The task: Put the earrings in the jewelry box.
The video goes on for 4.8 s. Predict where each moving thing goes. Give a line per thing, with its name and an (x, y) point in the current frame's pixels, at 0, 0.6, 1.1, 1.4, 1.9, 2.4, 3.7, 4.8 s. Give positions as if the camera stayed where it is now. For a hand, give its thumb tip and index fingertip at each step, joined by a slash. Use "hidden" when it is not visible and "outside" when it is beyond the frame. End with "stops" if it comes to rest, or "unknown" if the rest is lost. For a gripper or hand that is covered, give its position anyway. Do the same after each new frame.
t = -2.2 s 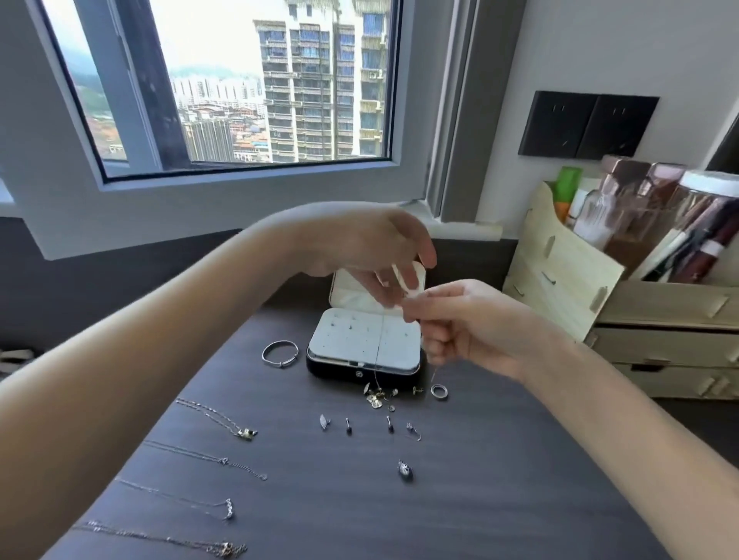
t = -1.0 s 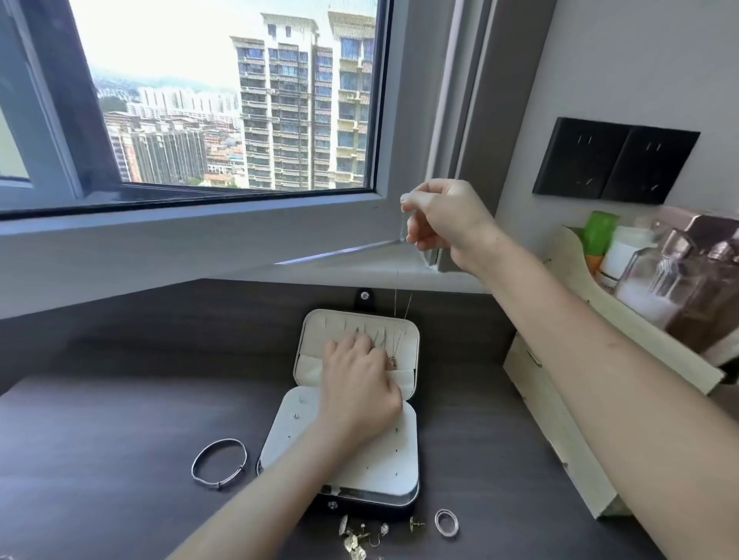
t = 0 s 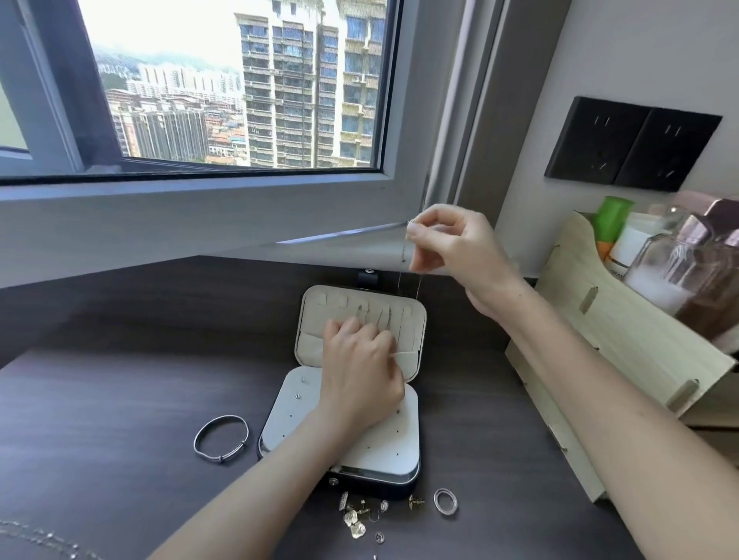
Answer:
silver necklace with dark oval pendant: (406, 307) (399, 305) (400, 326) (400, 326) (409, 329) stops
left hand: (382, 365)/(380, 367) (383, 365)/(382, 365) (385, 362)/(385, 365) (385, 363)/(383, 366) (384, 364)/(385, 365) (386, 367)/(389, 366) (383, 367)/(394, 371) (130, 472)/(143, 472)
right hand: (408, 227)/(409, 240) (405, 258)/(407, 270) (406, 306)/(412, 310) (416, 308)/(426, 319) (412, 302)/(431, 318) (406, 366)/(409, 327) (389, 320)/(395, 329) outside

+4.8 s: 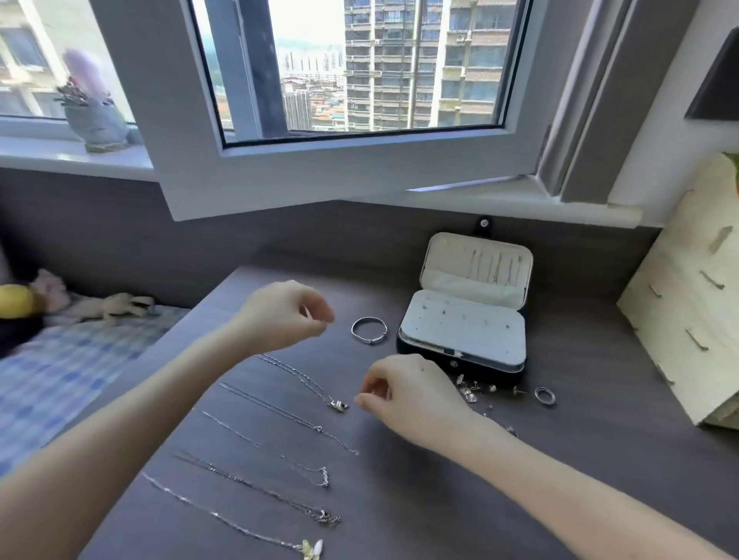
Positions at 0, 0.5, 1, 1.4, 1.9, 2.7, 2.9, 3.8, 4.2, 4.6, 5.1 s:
beaded chain necklace with gold pendant: (300, 378) (300, 378) (247, 356) (314, 390) (414, 367) (441, 424) (467, 391) (472, 201) (455, 227) (452, 253) (450, 258)
left hand: (329, 325)/(335, 327) (333, 388)/(341, 389) (323, 380)/(326, 391) (345, 356)/(335, 351) (342, 304)/(341, 325) (495, 362)/(525, 335) (531, 267)/(548, 269) (430, 276)/(436, 280) (435, 264)/(435, 277) stops
right hand: (352, 387)/(360, 386) (329, 401)/(338, 397) (341, 399)/(347, 394) (364, 374)/(375, 359) (525, 432)/(531, 410) (457, 402)/(451, 382) (472, 305)/(472, 327) (481, 103)/(474, 133) (455, 157)/(452, 182) (450, 221)/(458, 237) (469, 229)/(472, 238)

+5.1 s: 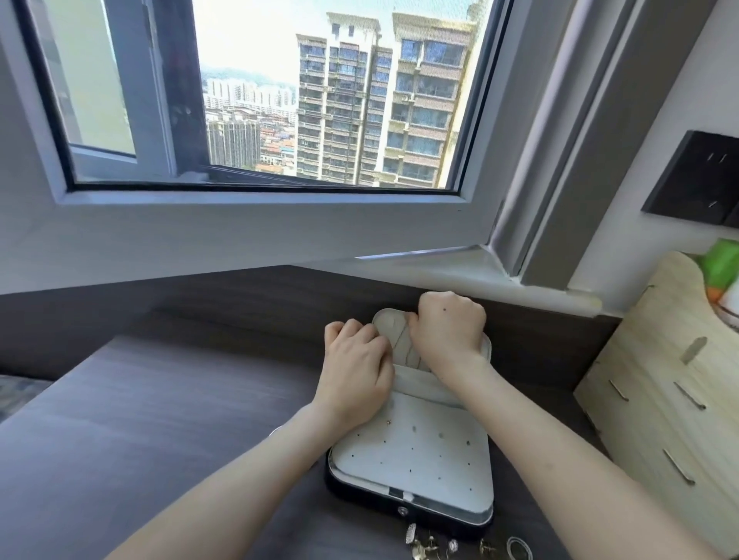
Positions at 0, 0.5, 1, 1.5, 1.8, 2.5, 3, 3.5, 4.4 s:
left hand: (380, 349)/(376, 365) (382, 353)/(384, 365) (399, 349)/(400, 343) (402, 346)/(389, 371) (324, 337)/(314, 365) outside outside outside (237, 453)/(243, 445)
right hand: (422, 307)/(425, 317) (416, 317)/(428, 317) (436, 396)/(412, 362) (432, 372)/(411, 358) (330, 504)/(340, 518) outside (6, 542)/(29, 530) (1, 532)/(19, 545) (212, 488)/(222, 457)

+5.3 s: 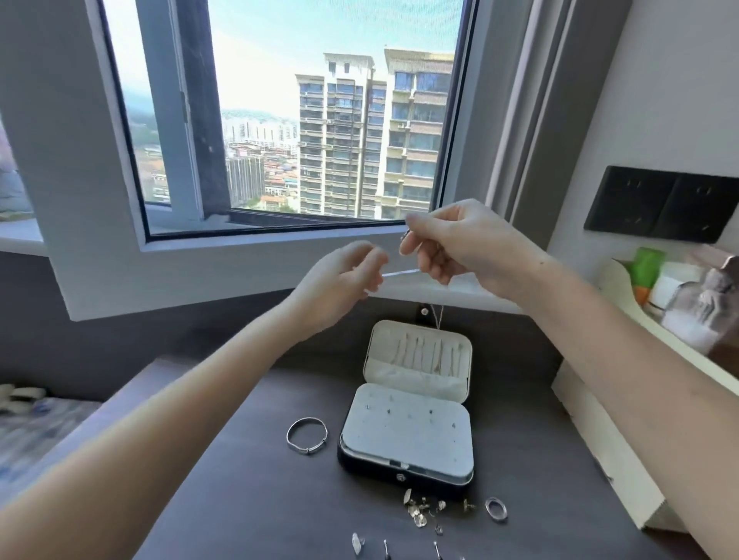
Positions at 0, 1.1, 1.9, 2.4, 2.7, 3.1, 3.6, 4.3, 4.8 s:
thin silver necklace with small charm: (436, 306) (417, 325) (383, 313) (412, 316) (393, 317) (394, 312) (382, 309) (383, 337) (384, 344)
left hand: (382, 252)/(390, 262) (394, 207)/(391, 216) (348, 356)/(356, 360) (371, 347)/(382, 340) (373, 359)/(376, 353) (368, 366)/(375, 363) (359, 370)/(375, 365) stops
right hand: (403, 213)/(400, 253) (429, 292)/(434, 318) (434, 257)/(415, 257) (414, 246)/(398, 254) (407, 242)/(392, 250) (397, 233)/(382, 241) (392, 245)/(374, 255) (392, 309)/(382, 310) (398, 355)/(393, 337)

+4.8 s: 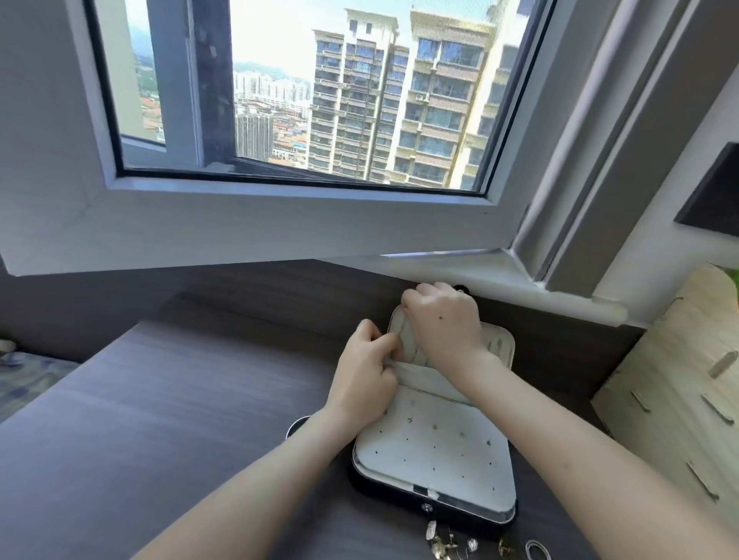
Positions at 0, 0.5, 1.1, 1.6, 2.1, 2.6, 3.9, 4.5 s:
left hand: (379, 366)/(394, 361) (378, 366)/(392, 362) (376, 368)/(392, 363) (377, 365)/(392, 361) (338, 365)/(361, 354) outside outside outside/(694, 484)
right hand: (422, 350)/(421, 330) (408, 295)/(420, 283) (402, 312)/(415, 284) (392, 319)/(415, 293) (379, 412)/(384, 421) outside outside (548, 541)/outside

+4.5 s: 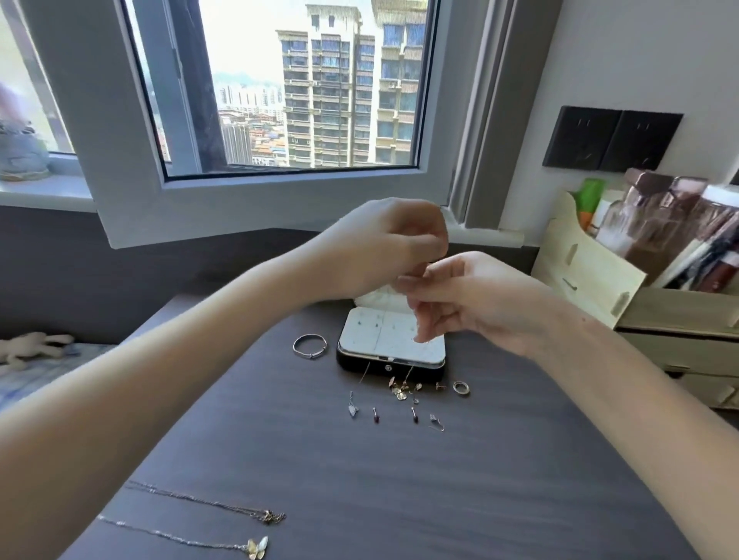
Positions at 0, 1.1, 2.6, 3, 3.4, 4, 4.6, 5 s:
silver necklace with bar pendant: (381, 364) (399, 225) (380, 279) (385, 276) (388, 279) stops
left hand: (443, 243)/(442, 257) (378, 306)/(380, 303) (368, 302)/(381, 298) (367, 302)/(381, 299) (366, 301)/(381, 297) (365, 301)/(380, 297) (232, 325)/(256, 323) (207, 438)/(224, 438)
right hand: (390, 288)/(406, 308) (398, 163)/(399, 180) (381, 245)/(386, 251) (382, 248)/(399, 242) (377, 254)/(398, 251) (386, 252)/(394, 268) (270, 439)/(288, 440) (262, 499)/(269, 505)

